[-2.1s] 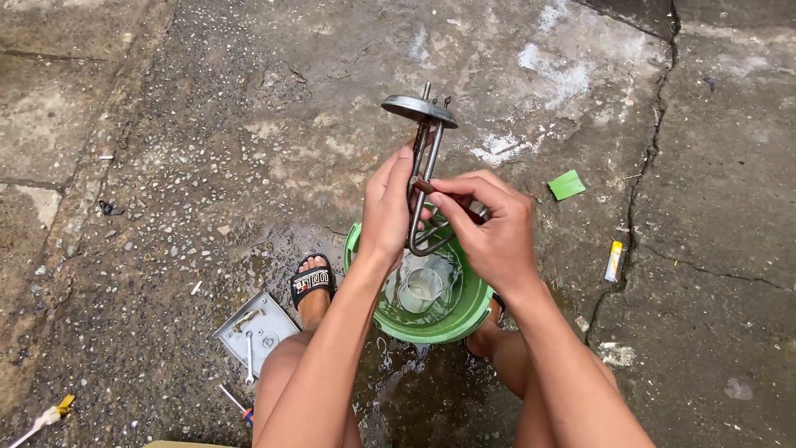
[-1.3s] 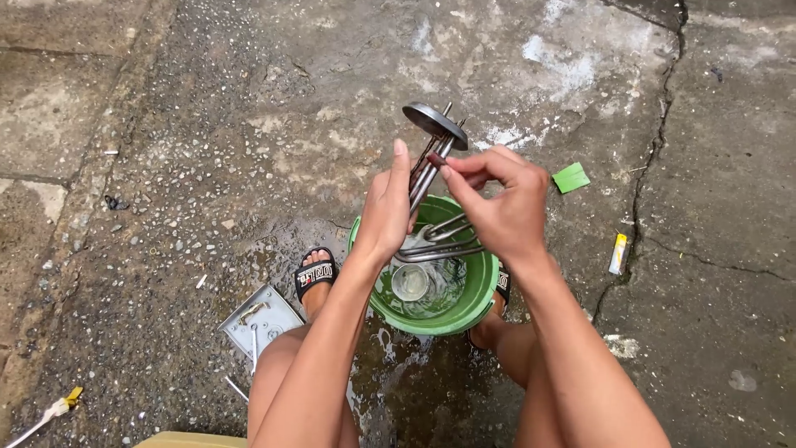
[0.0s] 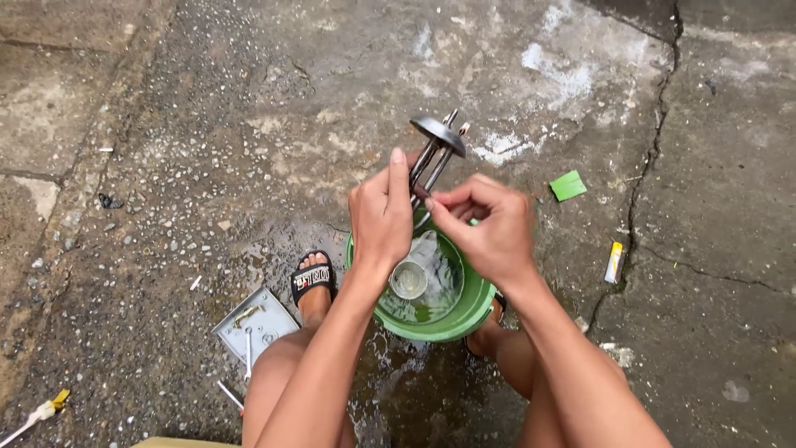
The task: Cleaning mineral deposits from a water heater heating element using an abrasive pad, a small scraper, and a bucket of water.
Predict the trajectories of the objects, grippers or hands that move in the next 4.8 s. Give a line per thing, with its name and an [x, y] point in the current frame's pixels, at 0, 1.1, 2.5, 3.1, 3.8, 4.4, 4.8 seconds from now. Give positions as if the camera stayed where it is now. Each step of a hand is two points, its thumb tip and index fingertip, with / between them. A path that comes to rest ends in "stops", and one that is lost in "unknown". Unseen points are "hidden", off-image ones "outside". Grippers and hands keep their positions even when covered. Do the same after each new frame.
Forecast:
metal water heater heating element: [428, 164] [436, 169] [420, 177] [436, 180] [434, 183] [436, 189] [440, 189]
small reddish-brown folded abrasive pad: [423, 193] hidden [464, 193] [472, 200] [463, 189] [456, 179] [507, 165]
left hand: [400, 151]/[428, 195] [404, 146]/[423, 209] [385, 156]/[411, 152] [415, 175]/[429, 159] [418, 179]/[427, 162] [413, 179]/[431, 160] [435, 198]/[434, 157]
right hand: [433, 207]/[440, 200] [443, 191]/[448, 192] [476, 179]/[447, 177] [457, 194]/[461, 172] [442, 200]/[446, 197] [458, 187]/[463, 179] [516, 172]/[518, 168]

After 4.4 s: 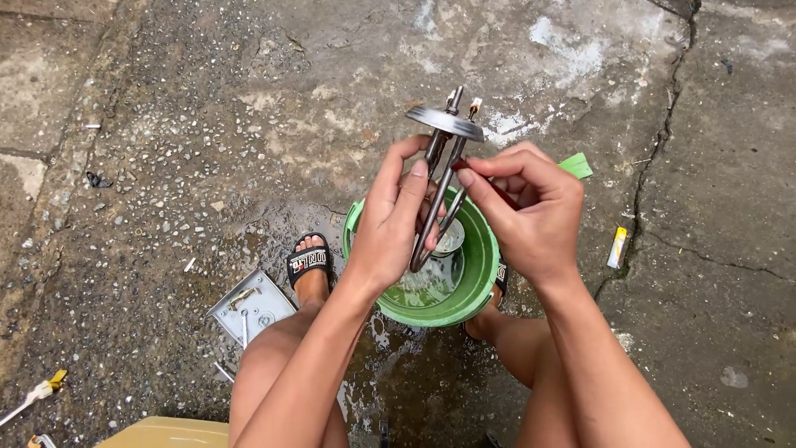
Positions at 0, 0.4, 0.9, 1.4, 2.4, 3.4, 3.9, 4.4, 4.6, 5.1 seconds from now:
metal water heater heating element: [442, 177] [446, 177] [438, 185] [431, 208] [436, 229] [440, 235] stops
small reddish-brown folded abrasive pad: [463, 165] [519, 150] [494, 165] [510, 168] [500, 163] [496, 169] [451, 172] [440, 179] [439, 166] [439, 171]
left hand: [417, 166]/[436, 144] [441, 188]/[439, 141] [444, 178]/[437, 153] [415, 153]/[447, 179] [423, 164]/[465, 174] [417, 160]/[453, 178] [421, 165]/[448, 166] [413, 166]/[438, 170] [412, 166]/[437, 171] [403, 157]/[439, 213]
right hand: [464, 174]/[471, 165] [528, 158]/[531, 153] [501, 174]/[506, 165] [522, 169]/[520, 162] [506, 165]/[508, 144] [487, 172]/[495, 148] [466, 174]/[462, 180] [455, 187]/[449, 193] [462, 170]/[451, 174] [460, 178]/[450, 180]

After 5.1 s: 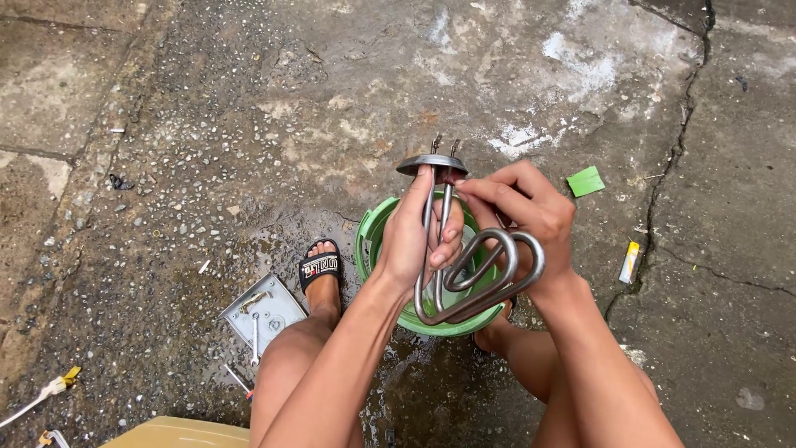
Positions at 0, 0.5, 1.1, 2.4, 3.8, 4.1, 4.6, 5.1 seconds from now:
metal water heater heating element: [448, 243] [450, 242] [447, 243] [442, 246] [427, 237] [410, 238] [408, 237] [405, 232]
small reddish-brown folded abrasive pad: [450, 179] [458, 188] [455, 185] [450, 198] [465, 198] [446, 202] [452, 223] [451, 219]
left hand: [416, 165]/[449, 219] [427, 173]/[449, 159] [430, 177]/[456, 164] [423, 173]/[462, 173] [419, 167]/[457, 199] [404, 163]/[441, 194] [406, 164]/[442, 197] [419, 160]/[445, 196]
right hand: [470, 186]/[460, 188] [467, 194]/[481, 177] [458, 185]/[467, 158] [443, 200]/[446, 157] [443, 202]/[445, 147] [432, 205]/[433, 145] [436, 226]/[437, 146] [441, 223]/[467, 134]

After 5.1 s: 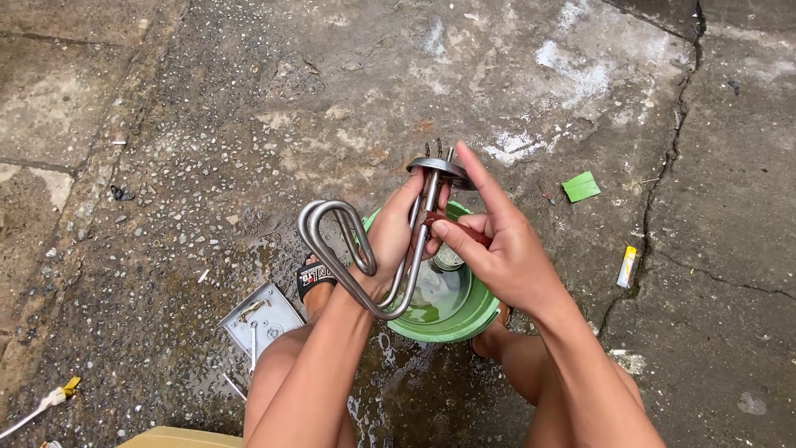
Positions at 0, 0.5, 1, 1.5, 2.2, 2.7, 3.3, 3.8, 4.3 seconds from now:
metal water heater heating element: [403, 239] [399, 237] [398, 233] [399, 232] [398, 223] [403, 221] [425, 216] [388, 193] [394, 187]
small reddish-brown folded abrasive pad: [448, 225] [431, 218] [446, 220] [425, 198] [427, 197] [428, 196] [434, 204] [491, 175] [495, 173]
left hand: [416, 168]/[442, 203] [419, 167]/[448, 198] [412, 164]/[444, 197] [415, 160]/[438, 190] [415, 153]/[441, 192] [412, 149]/[436, 185] [414, 151]/[430, 178] [351, 136]/[377, 147] [377, 143]/[386, 128]
right hand: [438, 229]/[462, 143] [431, 224]/[456, 144] [430, 220]/[424, 212] [438, 209]/[426, 195] [423, 234]/[411, 227] [440, 209]/[429, 201] [447, 216]/[438, 211] [507, 187]/[483, 172] [479, 179]/[470, 177]

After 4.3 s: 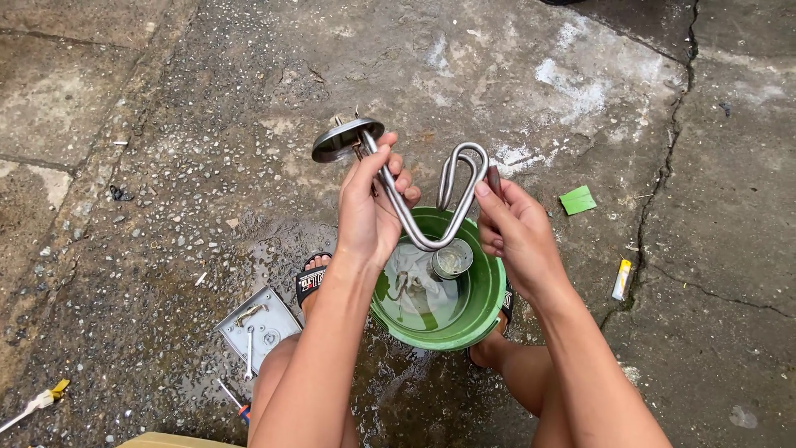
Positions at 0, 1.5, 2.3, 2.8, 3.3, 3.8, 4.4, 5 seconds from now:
metal water heater heating element: [398, 193] [370, 190] [421, 190] [396, 128] [398, 157] [525, 160] [502, 249] [475, 249]
small reddish-brown folded abrasive pad: [495, 182] [486, 190] [491, 186] [476, 201] [484, 204] [519, 176] [565, 141] [465, 188]
left hand: [383, 150]/[391, 136] [437, 168]/[429, 190] [419, 214]/[391, 198] [420, 158]/[411, 166] [437, 156]/[425, 175] [418, 189]/[468, 195] [457, 181]/[486, 213] [419, 149]/[468, 157]
right hand: [480, 187]/[470, 185] [488, 177]/[482, 207] [489, 184]/[480, 194] [479, 189]/[460, 194] [444, 201]/[444, 192] [561, 174]/[549, 198] [572, 142]/[543, 128] [483, 202]/[476, 191]

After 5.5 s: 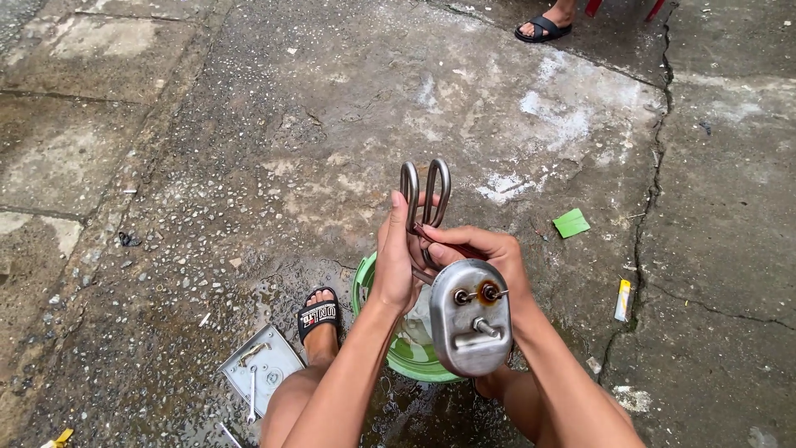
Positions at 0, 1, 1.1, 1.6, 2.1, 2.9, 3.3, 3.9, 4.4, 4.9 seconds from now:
metal water heater heating element: [448, 274] [466, 256] [463, 253] [471, 260] [481, 273] [448, 235] [431, 236] [459, 271] [447, 297] [438, 223]
small reddish-brown folded abrasive pad: [420, 230] [433, 233] [426, 232] [429, 233] [439, 240] hidden hidden [425, 239] [499, 211] hidden
left hand: [389, 197]/[431, 200] [401, 194]/[445, 205] [404, 196]/[447, 208] [408, 196]/[450, 209] [418, 199]/[456, 214] [427, 212]/[447, 246] [416, 219]/[431, 249] [398, 203]/[434, 206] [427, 214]/[424, 227] [438, 218]/[409, 222]
right hand: [434, 249]/[430, 230] [453, 260]/[454, 257] [446, 262]/[440, 251] [445, 262]/[433, 244] [460, 256]/[448, 250] [451, 252]/[466, 271] [461, 244]/[464, 271] [443, 245]/[427, 238] [516, 219]/[498, 206] [508, 180]/[479, 195]

